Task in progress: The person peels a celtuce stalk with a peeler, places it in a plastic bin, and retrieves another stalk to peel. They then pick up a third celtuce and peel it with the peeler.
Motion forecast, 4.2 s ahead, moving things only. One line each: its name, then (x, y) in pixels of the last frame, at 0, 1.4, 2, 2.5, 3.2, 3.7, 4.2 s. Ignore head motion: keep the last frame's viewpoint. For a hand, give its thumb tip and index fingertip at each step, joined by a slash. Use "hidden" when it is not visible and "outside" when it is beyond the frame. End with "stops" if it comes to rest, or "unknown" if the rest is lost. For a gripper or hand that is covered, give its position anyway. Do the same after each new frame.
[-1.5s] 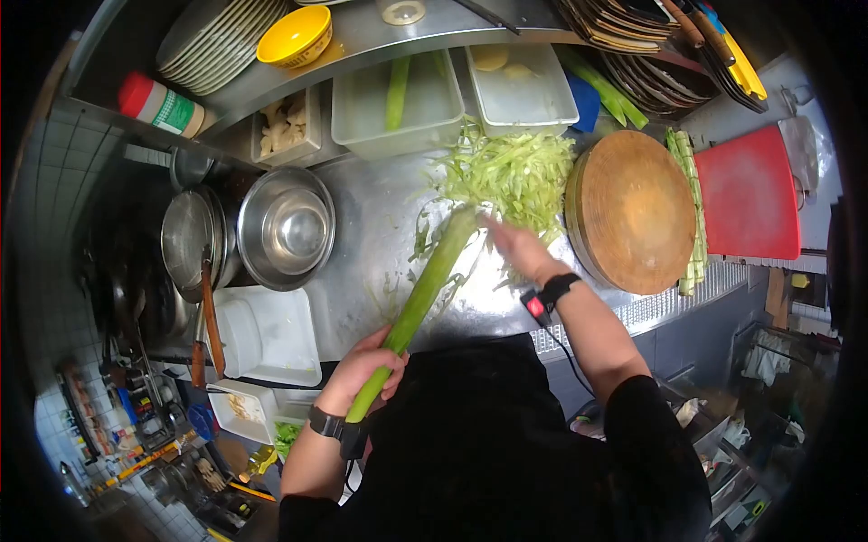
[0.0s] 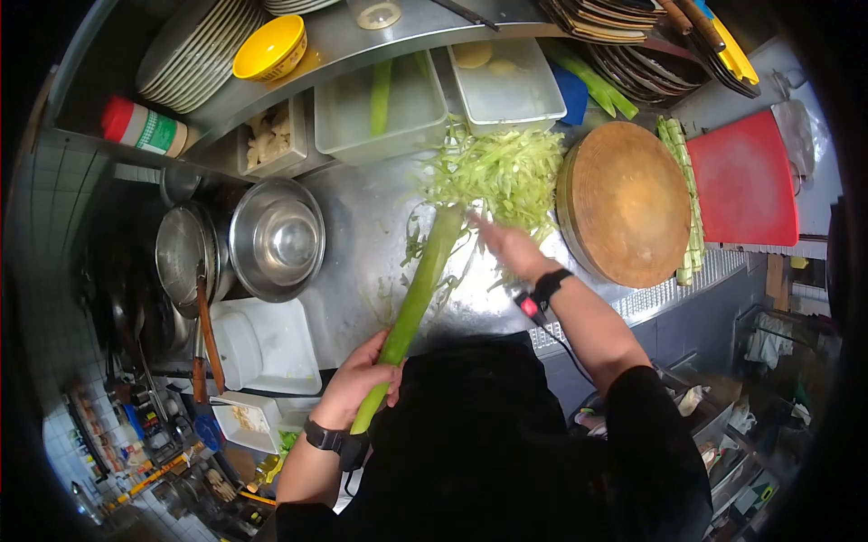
metal vegetable peeler: (475, 221) (440, 225) (456, 213) (406, 304) (442, 252) (448, 230) (455, 222)
left hand: (397, 374)/(406, 331) (397, 357)/(391, 320) (396, 358)/(399, 337) (399, 351)/(398, 335) (397, 350)/(399, 326) (405, 341)/(396, 324) (399, 351)/(383, 307)
right hand: (477, 249)/(468, 229) (452, 249)/(440, 223) (468, 232)/(460, 210) (438, 303)/(415, 283) (453, 274)/(436, 251) (460, 254)/(445, 227) (468, 245)/(455, 219)

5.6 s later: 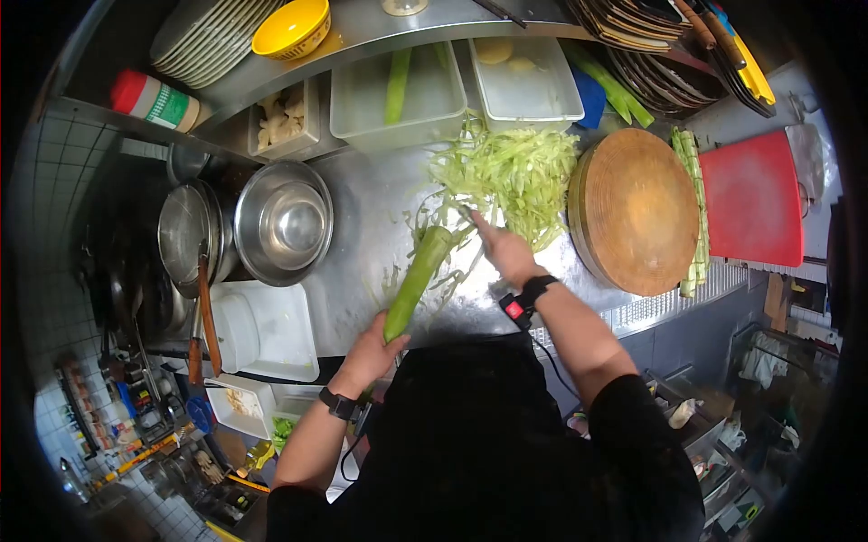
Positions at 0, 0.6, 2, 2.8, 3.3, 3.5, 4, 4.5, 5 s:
metal vegetable peeler: (473, 217) (454, 237) (455, 232) (468, 226) (421, 284) (472, 222) (470, 229) (433, 291) (472, 228)
left hand: (405, 339)/(390, 313) (404, 341)/(392, 321) (407, 339)/(404, 330) (406, 341)/(404, 336) (414, 335)/(407, 316) (412, 339)/(405, 320) (412, 336)/(410, 327) (418, 337)/(414, 317) (413, 340)/(409, 317)
right hand: (474, 247)/(467, 224) (470, 257)/(456, 228) (470, 257)/(455, 228) (479, 248)/(471, 221) (449, 291)/(430, 266) (480, 242)/(470, 215) (482, 249)/(473, 221) (460, 295)/(434, 275) (483, 255)/(468, 231)

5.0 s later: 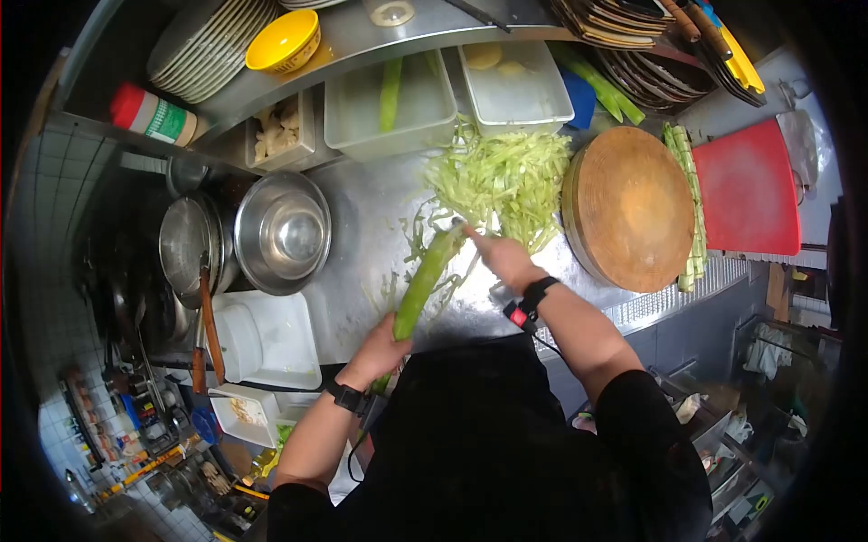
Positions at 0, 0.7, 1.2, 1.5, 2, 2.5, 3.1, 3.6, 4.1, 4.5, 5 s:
long green celtuce stalk: (412, 304) (413, 311) (416, 309) (411, 313) (412, 313) (412, 315) (413, 316) (415, 315) (413, 322) stops
metal vegetable peeler: (468, 232) (444, 265) (461, 242) (433, 281) (446, 265) (472, 231) (460, 253) (481, 228) (472, 236) (447, 281) (479, 233)
left hand: (412, 344)/(408, 322) (416, 346)/(414, 334) (416, 343)/(415, 328) (418, 337)/(408, 305) (416, 340)/(401, 305) (416, 341)/(404, 307) (422, 337)/(417, 323) (419, 343)/(414, 328) (418, 341)/(418, 333) (426, 338)/(417, 315) (423, 344)/(414, 316)
right hand: (479, 258)/(464, 235) (465, 283)/(444, 259) (479, 266)/(469, 241) (461, 292)/(438, 270) (475, 274)/(451, 248) (481, 256)/(469, 231) (473, 279)/(453, 255) (494, 250)/(478, 223) (482, 254)/(469, 229) (472, 291)/(447, 271) (494, 260)/(477, 234)

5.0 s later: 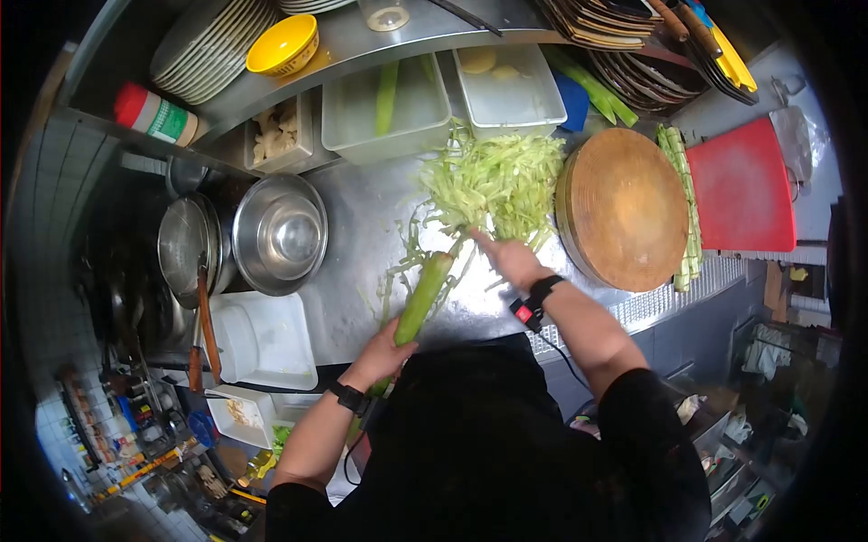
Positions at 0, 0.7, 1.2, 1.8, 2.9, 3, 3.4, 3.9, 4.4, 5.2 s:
metal vegetable peeler: (473, 234) (469, 241) (426, 290) (477, 235) (452, 254) (445, 266) (427, 294) (424, 299) (463, 244) (458, 244)
left hand: (418, 344)/(409, 317) (416, 343)/(408, 320) (415, 335)/(411, 310) (413, 336)/(407, 313) (412, 333)/(415, 327) (412, 333)/(415, 327) (417, 336)/(418, 321) (412, 345)/(411, 337) (395, 348)/(410, 341) (409, 351)/(401, 337)
right hand: (488, 261)/(471, 235) (480, 261)/(470, 236) (454, 301)/(434, 278) (484, 255)/(473, 231) (467, 271)/(455, 246) (465, 275)/(453, 250) (451, 307)/(433, 288) (449, 298)/(435, 278) (471, 266)/(464, 242) (469, 262)/(457, 238)

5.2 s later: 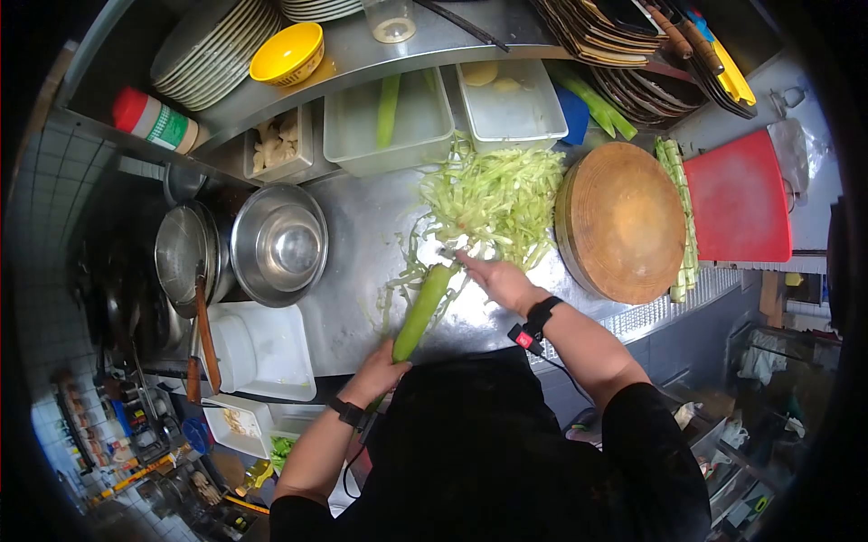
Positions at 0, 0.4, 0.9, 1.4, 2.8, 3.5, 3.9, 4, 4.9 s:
long green celtuce stalk: (410, 335) (410, 331) (403, 328) (395, 331) (402, 315) (408, 310) (411, 311) (409, 310) (412, 318)
metal vegetable peeler: (458, 257) (455, 264) (466, 268) (436, 289) (434, 281) (435, 284) (460, 271) (455, 265) (444, 305)
left hand: (409, 363)/(400, 350) (403, 359)/(391, 344) (389, 356)/(383, 346) (382, 349)/(380, 337) (413, 327)/(396, 298) (417, 322)/(403, 295) (420, 325)/(405, 293) (416, 329)/(401, 298) (417, 334)/(403, 303)
right hand: (470, 276)/(457, 252) (466, 281)/(455, 257) (470, 289)/(459, 265) (459, 304)/(444, 281) (463, 300)/(447, 268) (464, 305)/(444, 276) (476, 289)/(462, 262) (475, 290)/(461, 260) (471, 315)/(447, 289)

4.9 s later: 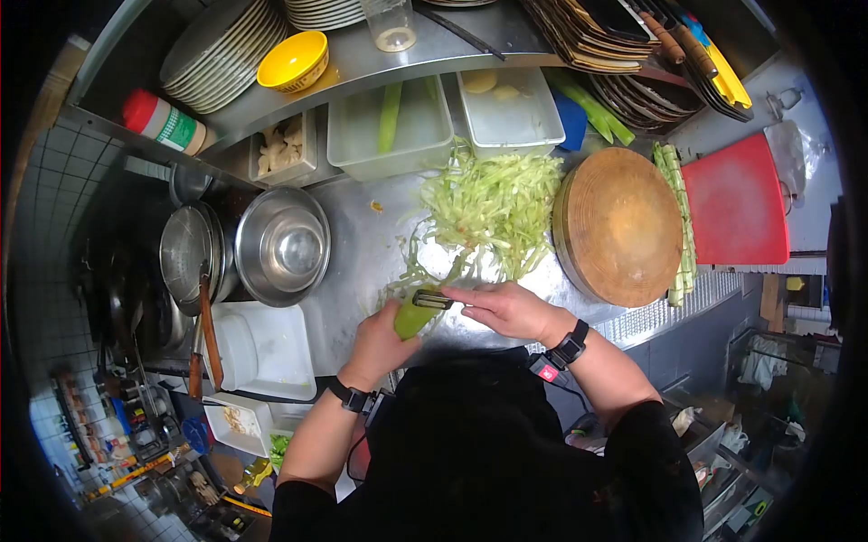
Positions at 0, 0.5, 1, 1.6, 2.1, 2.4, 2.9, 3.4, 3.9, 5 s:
long green celtuce stalk: (411, 318) (412, 318) (409, 318) (413, 314) (415, 320) (421, 321) (421, 317) (398, 289) (421, 213) (402, 214)
metal vegetable peeler: (439, 301) (453, 271) (454, 268) (443, 287) (449, 282) (458, 271) (450, 290) (607, 223) stops
left hand: (415, 334)/(402, 303) (413, 338)/(399, 311) (417, 338)/(405, 308) (416, 333)/(403, 303) (414, 339)/(402, 315) (421, 343)/(410, 319) (424, 340)/(415, 309) (407, 310)/(388, 284) (426, 247)/(395, 204) (350, 322)/(355, 306)
right hand: (468, 315)/(444, 289) (474, 297)/(458, 267) (472, 295)/(456, 268) (472, 305)/(448, 280) (478, 297)/(453, 275) (483, 294)/(462, 271) (477, 307)/(458, 280) (601, 247)/(609, 211) (390, 283)/(385, 266) (418, 212)/(386, 221)

